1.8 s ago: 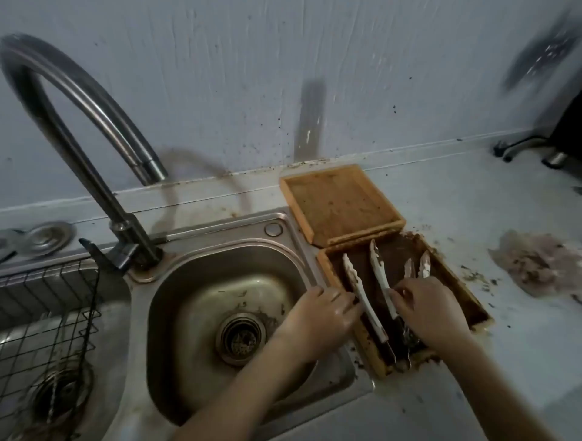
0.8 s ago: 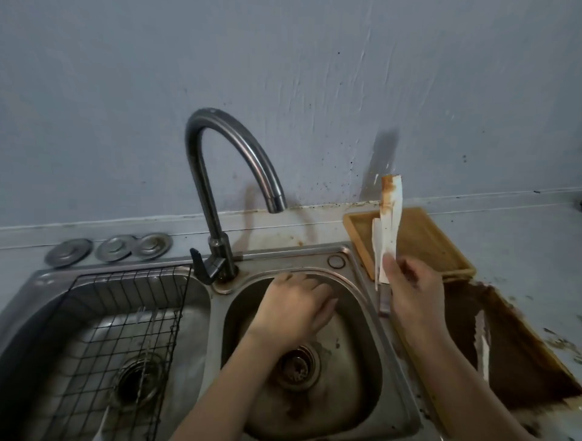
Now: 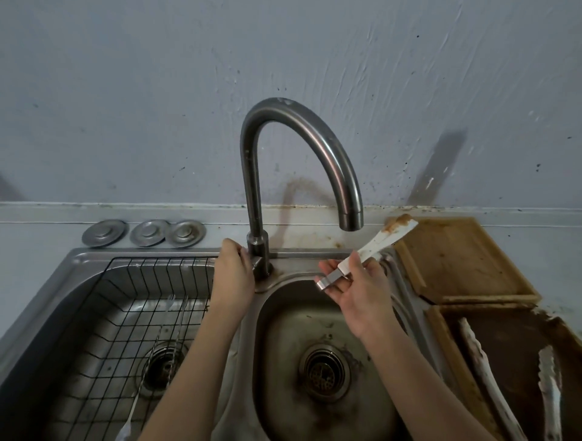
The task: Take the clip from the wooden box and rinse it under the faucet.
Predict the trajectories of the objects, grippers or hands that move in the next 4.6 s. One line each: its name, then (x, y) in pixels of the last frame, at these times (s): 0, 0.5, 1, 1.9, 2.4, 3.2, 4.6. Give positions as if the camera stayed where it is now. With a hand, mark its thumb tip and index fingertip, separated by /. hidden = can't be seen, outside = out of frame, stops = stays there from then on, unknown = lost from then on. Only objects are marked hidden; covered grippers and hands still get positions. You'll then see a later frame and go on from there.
white-tipped metal tongs: (366, 254) (366, 261) (365, 261) (365, 264) (343, 270) (315, 280) (318, 301)
metal faucet lever handle: (249, 262) (248, 263) (246, 264) (235, 268) stops
left hand: (242, 247)/(243, 255) (236, 252)/(239, 259) (233, 254)/(237, 260) (248, 268)/(224, 258) (307, 294)/(320, 319) (290, 308)/(301, 330) (335, 311)/(339, 316)
right hand: (351, 252)/(344, 249) (349, 260)/(345, 255) (350, 261)/(347, 255) (351, 264)/(346, 259) (318, 284)/(318, 276) (303, 296)/(293, 292) (329, 311)/(318, 325)

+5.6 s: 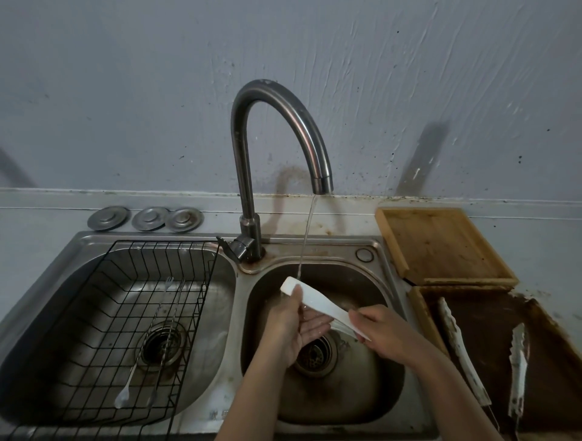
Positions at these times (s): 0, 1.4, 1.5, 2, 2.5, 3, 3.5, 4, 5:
white-tipped metal tongs: (335, 312) (361, 294) (360, 301) (355, 300) (321, 272) (323, 279) (335, 318) (315, 323) (298, 280)
left hand: (306, 288)/(318, 303) (299, 256)/(308, 251) (300, 259)/(312, 255) (303, 255)/(305, 270) (316, 256)/(327, 262) (341, 284)/(352, 282) (314, 276)/(316, 272) (271, 250)/(293, 266) (304, 293)/(305, 273)
right hand: (344, 308)/(351, 336) (367, 290)/(386, 276) (367, 290)/(377, 280) (369, 281)/(369, 299) (339, 265)/(332, 286) (334, 275)/(333, 287) (333, 305)/(335, 324) (310, 317)/(318, 334) (298, 284)/(282, 287)

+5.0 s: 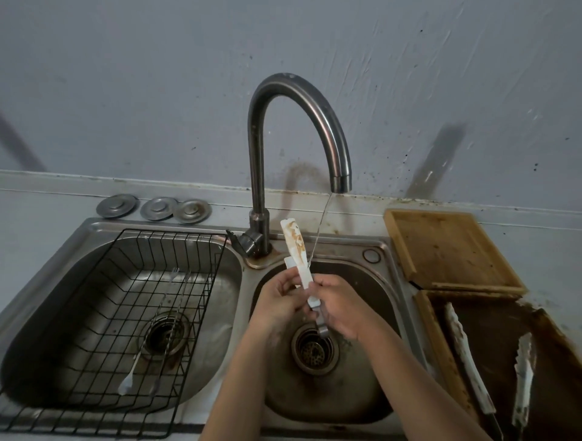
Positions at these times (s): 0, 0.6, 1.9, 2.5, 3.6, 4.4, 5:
white-tipped metal tongs: (306, 277) (302, 282) (327, 301) (341, 308) (354, 282) (338, 282) (339, 294)
left hand: (312, 291)/(313, 271) (299, 277)/(311, 276) (313, 280)/(314, 284) (303, 279)/(303, 273) (308, 260)/(312, 260) (307, 253)/(291, 227) (316, 240)/(326, 246)
right hand: (306, 281)/(289, 284) (302, 268)/(297, 297) (331, 298)/(330, 308) (348, 304)/(346, 314) (360, 290)/(357, 286) (333, 296)/(343, 280) (322, 304)/(343, 316)

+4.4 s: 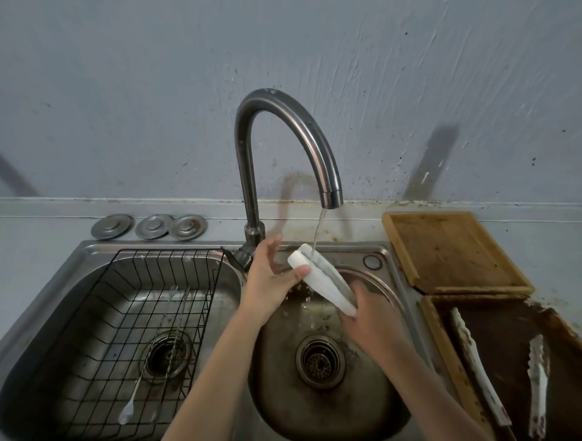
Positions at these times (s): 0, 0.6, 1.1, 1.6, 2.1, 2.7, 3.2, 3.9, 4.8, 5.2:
white-tipped metal tongs: (338, 295) (340, 309) (334, 314) (339, 307) (308, 278) (312, 282) (308, 303) (321, 306) (335, 322) (328, 314)
metal faucet lever handle: (235, 259) (235, 259) (235, 259) (235, 259) (235, 259) (235, 259) (235, 259) (235, 259) (240, 257) (248, 252)
left hand: (305, 267)/(287, 240) (313, 254)/(324, 258) (323, 265)/(330, 281) (278, 260)/(287, 271) (295, 294)/(315, 297) (286, 304)/(299, 303) (272, 286)/(282, 284) (302, 261)/(308, 264) (235, 256)/(229, 253) (243, 255)/(235, 245)
right hand: (335, 309)/(344, 291) (323, 320)/(345, 333) (319, 328)/(338, 341) (357, 310)/(353, 297) (308, 232)/(299, 225) (297, 253)/(328, 254) (300, 298)/(329, 308) (322, 281)/(322, 326) (337, 296)/(332, 340) (333, 290)/(327, 334)

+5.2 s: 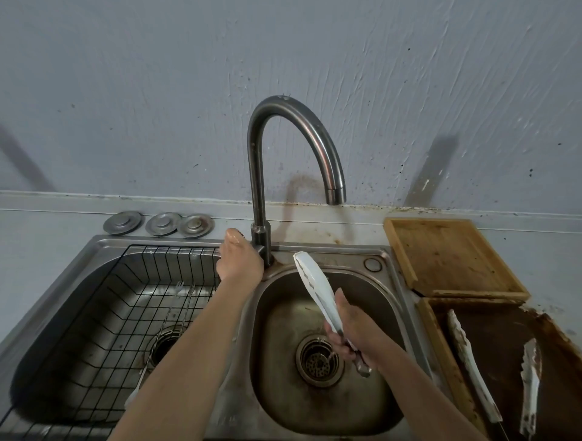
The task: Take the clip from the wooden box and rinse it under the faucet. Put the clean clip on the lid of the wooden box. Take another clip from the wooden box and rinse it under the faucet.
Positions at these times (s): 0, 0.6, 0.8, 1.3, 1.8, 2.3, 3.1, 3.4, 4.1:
white-tipped metal tongs: (329, 309) (327, 315) (341, 353) (323, 342) (350, 328) (470, 267) (458, 261) (449, 260) (449, 260)
white-tipped metal tongs: (486, 394) (486, 394) (486, 394) (486, 394) (486, 394) (486, 394) (486, 394) (486, 394) (473, 302)
metal faucet lever handle: (254, 249) (255, 249) (254, 249) (254, 249) (242, 245) (242, 251) stops
left hand: (248, 252)/(242, 242) (249, 255)/(242, 243) (249, 255)/(242, 243) (250, 254)/(242, 242) (260, 271)/(237, 247) (394, 282)/(402, 266) (394, 291)/(418, 261) (398, 318)/(437, 291) (358, 288)/(374, 263)
right hand: (334, 287)/(327, 328) (344, 317)/(333, 305) (349, 338)/(349, 333) (324, 339)/(344, 335) (345, 332)/(364, 334) (461, 271)/(482, 256) (455, 262)/(466, 250) (469, 330)/(475, 339) (461, 299)/(465, 313)

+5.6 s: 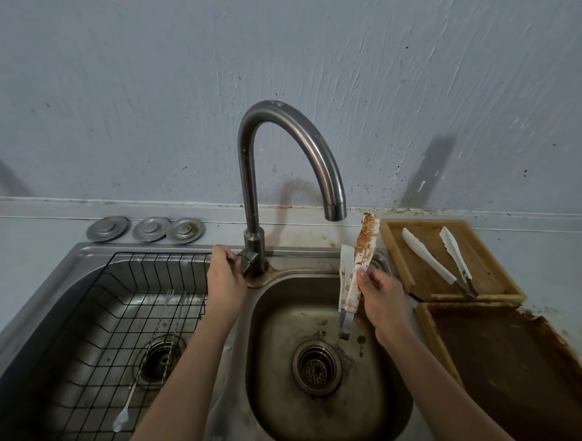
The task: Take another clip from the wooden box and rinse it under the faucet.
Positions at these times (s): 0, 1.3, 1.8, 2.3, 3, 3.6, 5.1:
white-tipped metal tongs: (356, 275) (356, 273) (353, 274) (330, 275) (326, 277) (326, 277) (316, 285)
left hand: (234, 261)/(234, 259) (235, 268)/(236, 258) (237, 266)/(238, 255) (278, 288)/(279, 276) (229, 268)/(237, 258) (231, 273)/(237, 262) (294, 313)/(292, 311)
right hand: (358, 269)/(352, 267) (359, 269)/(353, 264) (356, 266)/(350, 266) (327, 269)/(321, 276) (323, 269)/(318, 269) (322, 270)/(316, 269) (298, 297)/(295, 286)

